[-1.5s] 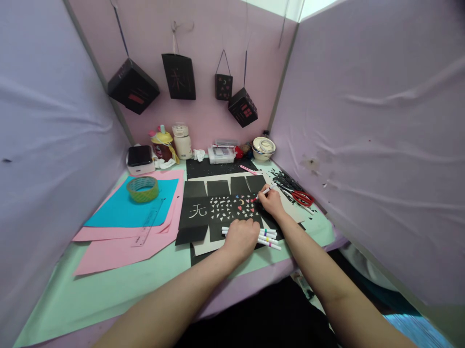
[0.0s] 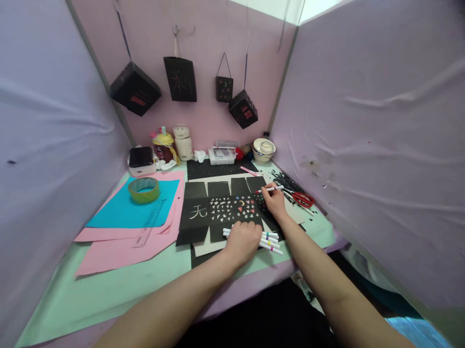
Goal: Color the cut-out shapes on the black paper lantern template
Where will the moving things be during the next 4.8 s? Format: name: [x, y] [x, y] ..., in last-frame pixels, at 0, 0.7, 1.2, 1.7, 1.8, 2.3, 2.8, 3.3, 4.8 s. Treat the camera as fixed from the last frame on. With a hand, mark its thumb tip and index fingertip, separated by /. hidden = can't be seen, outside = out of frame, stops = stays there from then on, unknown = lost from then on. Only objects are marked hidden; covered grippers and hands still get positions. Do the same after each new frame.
white marker with red tip: [270, 189] [267, 192] [258, 196] [250, 196] stops
right hand: [264, 189]/[266, 193] [263, 191]/[259, 191] [254, 196]/[250, 197] [247, 195]/[243, 199] stops

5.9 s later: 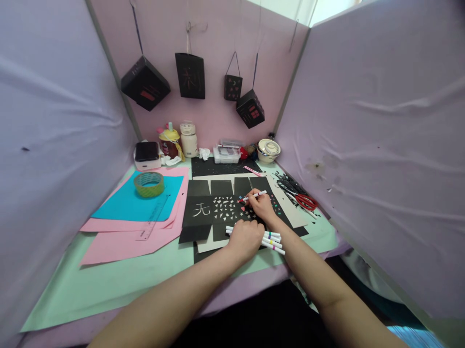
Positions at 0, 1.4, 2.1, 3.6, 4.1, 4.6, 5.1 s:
white marker with red tip: [253, 196] [252, 197] [252, 197] [252, 196] [253, 195] [253, 196] [267, 192]
right hand: [251, 196]/[248, 200] [249, 195]/[247, 199] [250, 195]/[248, 200] [249, 196]/[247, 201] [251, 193]/[248, 197] [250, 195]/[246, 199] [266, 188]/[261, 192]

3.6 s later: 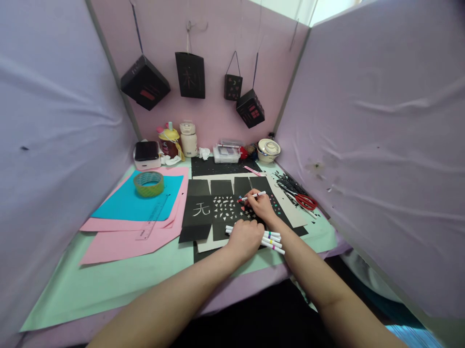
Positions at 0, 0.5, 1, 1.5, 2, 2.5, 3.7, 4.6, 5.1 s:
white marker with red tip: [252, 196] [253, 195] [253, 196] [267, 192] [267, 193] [266, 194] [241, 198] [310, 213] [310, 213]
bunch of white markers: [257, 238] [257, 238] [257, 238] [259, 239] [265, 250] [251, 208] [225, 214] [224, 205] [224, 207]
left hand: [257, 232]/[257, 235] [257, 232]/[257, 234] [257, 232]/[257, 234] [261, 235]/[260, 237] [269, 243]/[266, 246] [254, 209]/[250, 212] [237, 215]/[233, 221] [237, 195]/[234, 205] [233, 194]/[233, 202]
right hand: [249, 195]/[247, 200] [250, 193]/[248, 197] [249, 195]/[246, 199] [266, 188]/[260, 192] [266, 188]/[261, 193] [268, 189]/[263, 193] [247, 186]/[246, 198] [248, 183]/[245, 196] [253, 181]/[247, 189]

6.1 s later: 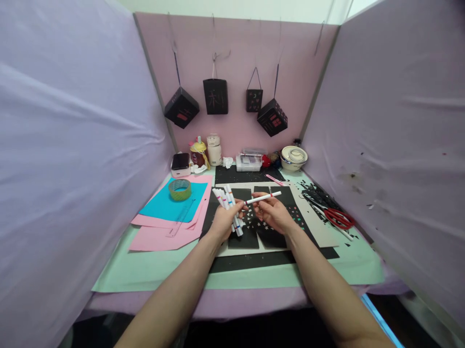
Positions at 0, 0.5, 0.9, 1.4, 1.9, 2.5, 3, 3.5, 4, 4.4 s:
bunch of white markers: [230, 210] [247, 220] [271, 262] [279, 258] [286, 252] stops
white marker with pale pink tip: [264, 197] [271, 192] [295, 185] [283, 196] [288, 197] [285, 199] stops
left hand: [245, 203]/[243, 204] [263, 217]/[256, 227] [271, 255]/[270, 257] [280, 248]/[279, 250] [283, 246]/[284, 246] stops
right hand: [261, 203]/[256, 196] [276, 186]/[275, 196] [286, 186]/[285, 188] [279, 195]/[278, 198] [283, 196]/[282, 200] stops

